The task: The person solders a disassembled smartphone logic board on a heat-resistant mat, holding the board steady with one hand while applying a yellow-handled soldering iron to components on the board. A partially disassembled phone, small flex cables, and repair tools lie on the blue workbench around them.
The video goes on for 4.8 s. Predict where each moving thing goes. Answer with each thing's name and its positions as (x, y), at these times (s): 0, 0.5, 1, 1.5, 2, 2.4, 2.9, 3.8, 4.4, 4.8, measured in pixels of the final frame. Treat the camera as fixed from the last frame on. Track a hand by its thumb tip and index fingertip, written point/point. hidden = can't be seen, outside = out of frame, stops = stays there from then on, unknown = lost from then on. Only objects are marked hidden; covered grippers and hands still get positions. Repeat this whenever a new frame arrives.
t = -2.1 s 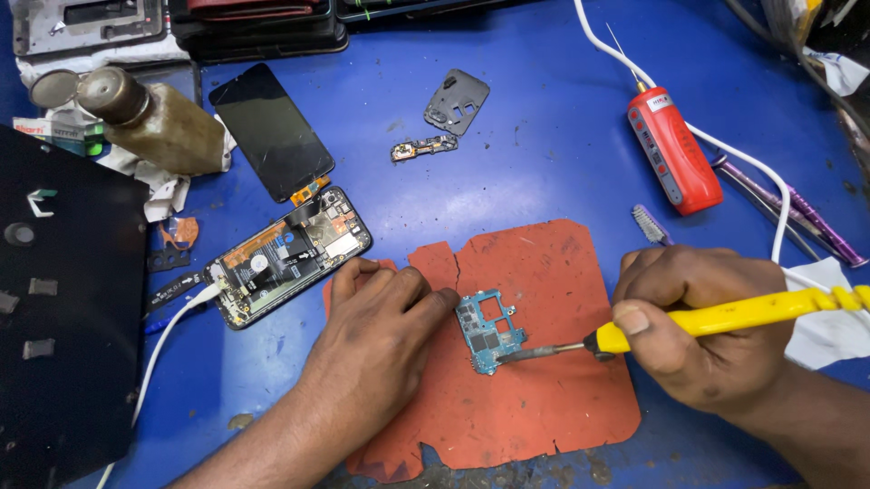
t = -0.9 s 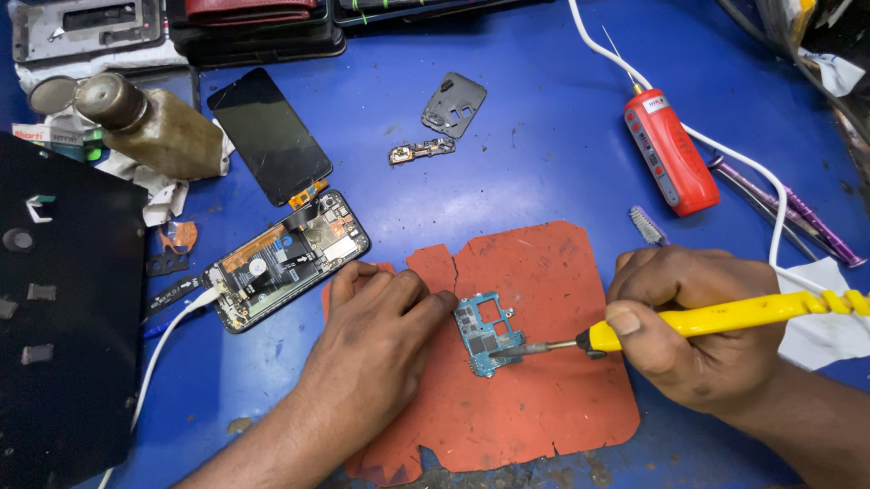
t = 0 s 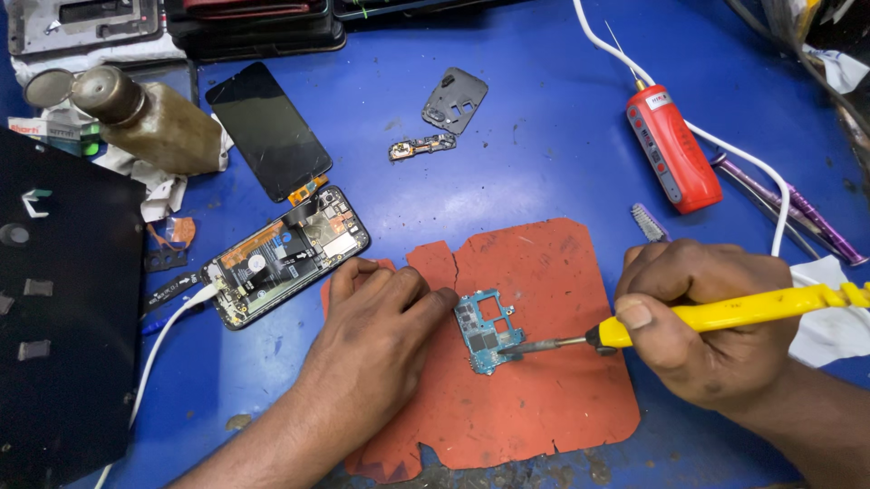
yellow-handled soldering iron: (689, 319) (692, 317) (688, 317) (690, 312) (692, 313) (690, 315) (689, 314) (691, 308) (700, 293) (694, 293)
left hand: (413, 331)/(450, 302) (412, 335)/(448, 302) (408, 334)/(450, 302) (410, 333)/(449, 300) (409, 332)/(451, 301) (411, 334)/(449, 303) (408, 334)/(448, 304) (409, 334)/(447, 303) (472, 380)/(474, 291) (473, 376)/(485, 295)
right hand: (629, 300)/(645, 317) (628, 296)/(648, 315) (624, 296)/(644, 314) (629, 292)/(649, 311) (629, 292)/(646, 309) (624, 297)/(641, 314) (624, 295)/(642, 309) (627, 285)/(650, 306) (640, 268)/(657, 290) (634, 279)/(645, 295)

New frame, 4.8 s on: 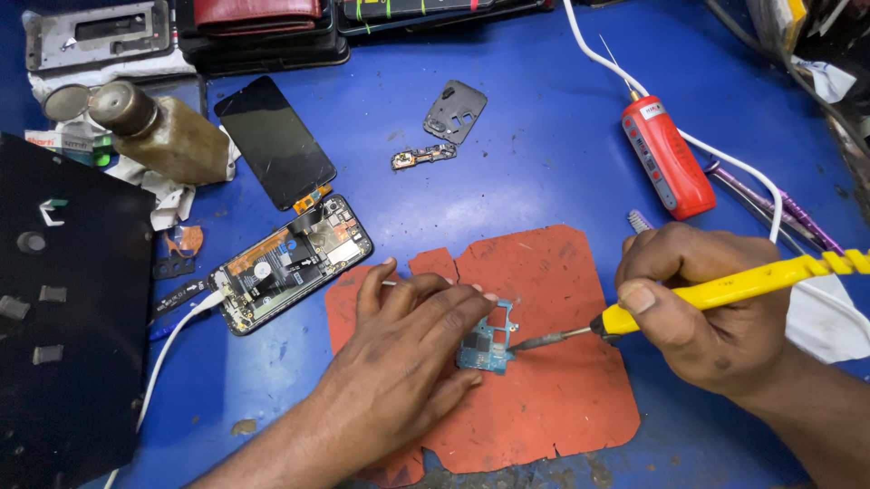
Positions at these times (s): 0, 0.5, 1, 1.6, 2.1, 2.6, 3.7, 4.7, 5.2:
yellow-handled soldering iron: (691, 297) (685, 313) (686, 317) (685, 319) (683, 318) (681, 317) stops
left hand: (475, 381)/(486, 301) (439, 383)/(507, 318) (465, 373)/(480, 325) (461, 370)/(486, 333) (458, 370)/(486, 333) stops
right hand: (631, 284)/(642, 300) (623, 304)/(636, 318) (633, 305)/(644, 315) (623, 301)/(637, 313) stops

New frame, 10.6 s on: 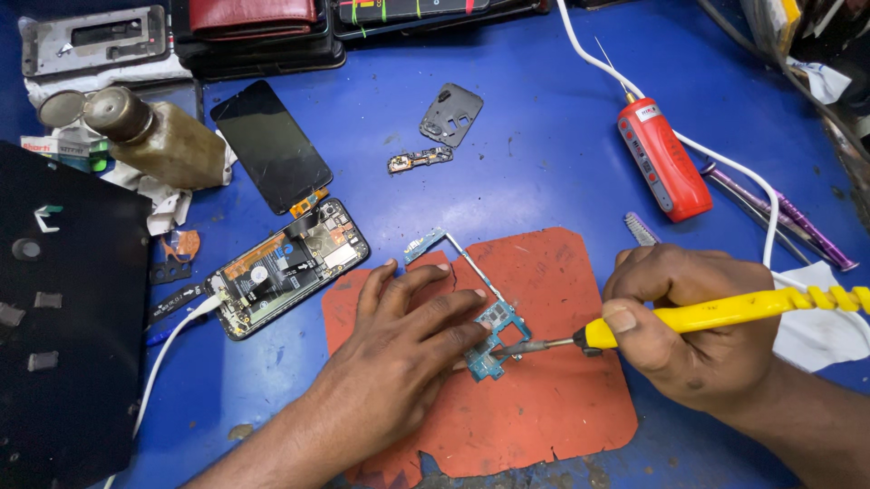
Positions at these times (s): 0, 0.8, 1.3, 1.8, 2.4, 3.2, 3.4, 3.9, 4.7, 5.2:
yellow-handled soldering iron: (674, 319) (674, 318) (675, 320) (673, 321) (674, 321) (676, 324) (677, 324) (677, 324) (692, 327) (712, 331)
left hand: (452, 369)/(485, 332) (451, 368)/(483, 334) (451, 370)/(483, 333) (452, 369)/(483, 334) (452, 369)/(485, 333) (453, 371)/(484, 334) (454, 371)/(484, 333) (453, 370)/(484, 333) (432, 374)/(473, 331) (436, 380)/(496, 299)
right hand: (615, 303)/(630, 315) (612, 304)/(626, 316) (611, 303)/(626, 315) (613, 304)/(627, 316) (613, 304)/(628, 316) (615, 307)/(631, 319) (616, 306)/(632, 319) (615, 307)/(630, 319) (628, 310)/(643, 322) (648, 314)/(655, 323)

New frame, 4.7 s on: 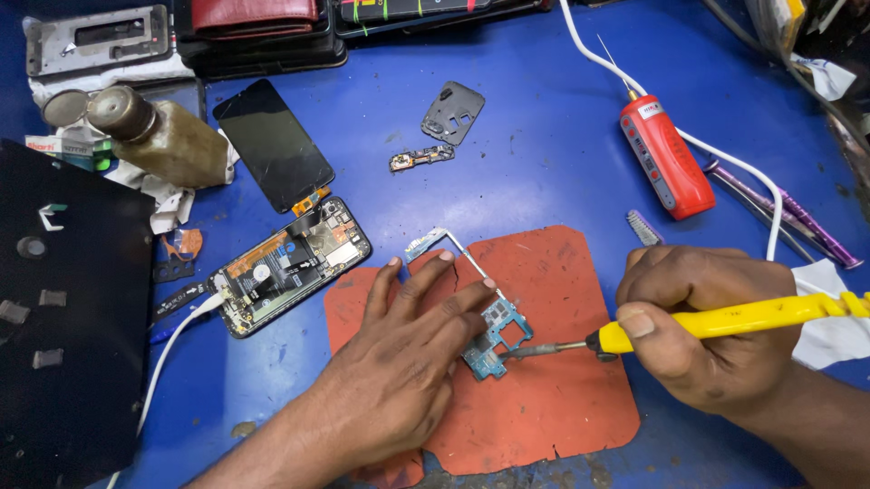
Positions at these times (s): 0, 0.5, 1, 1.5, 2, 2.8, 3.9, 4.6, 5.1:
yellow-handled soldering iron: (695, 325) (715, 330) (717, 319) (698, 291) (684, 300) (679, 298) (676, 295) stops
blue smartphone logic board: (495, 331) (491, 344) (479, 326) (474, 337) stops
left hand: (434, 373)/(475, 329) (438, 379)/(498, 297) (477, 379)/(456, 295) (469, 363)/(453, 302) (475, 372)/(451, 313) stops
right hand: (631, 308)/(646, 320) (650, 313)/(658, 321) (653, 298)/(663, 306) (636, 266)/(649, 278) (621, 279)/(635, 288) (613, 275)/(629, 283) stops

